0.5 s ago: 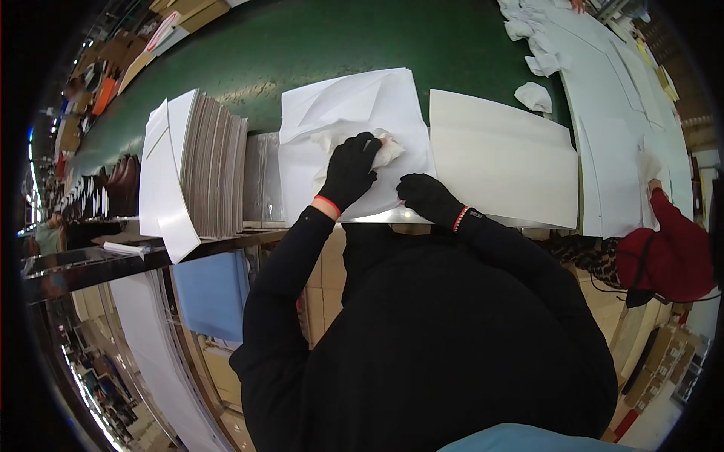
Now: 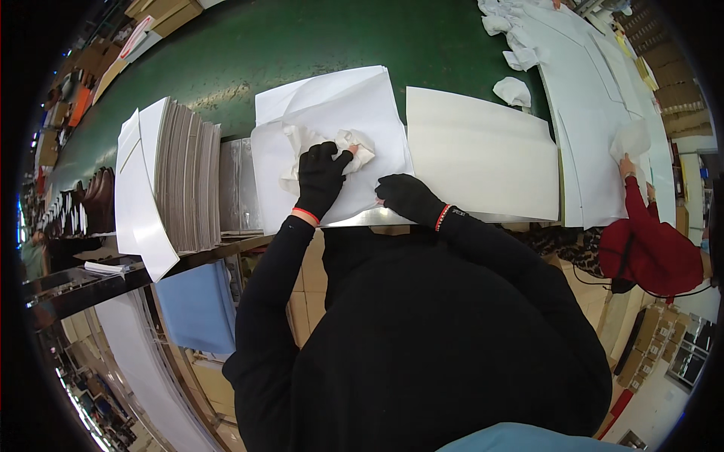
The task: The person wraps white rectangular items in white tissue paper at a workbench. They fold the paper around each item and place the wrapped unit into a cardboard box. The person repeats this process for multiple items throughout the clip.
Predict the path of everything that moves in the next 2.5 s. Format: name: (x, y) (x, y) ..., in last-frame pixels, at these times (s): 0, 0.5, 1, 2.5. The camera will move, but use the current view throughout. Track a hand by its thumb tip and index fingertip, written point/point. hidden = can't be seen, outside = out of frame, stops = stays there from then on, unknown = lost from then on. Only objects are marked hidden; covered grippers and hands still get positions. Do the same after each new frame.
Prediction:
loosely crumpled off-white paper: (630, 139) (630, 139) (625, 175) (612, 186)
left hand: (340, 172)/(353, 148) (346, 185)/(348, 158) stops
right hand: (384, 204)/(381, 197) (404, 197)/(407, 180) (614, 191)/(611, 189) (528, 160)/(552, 157)

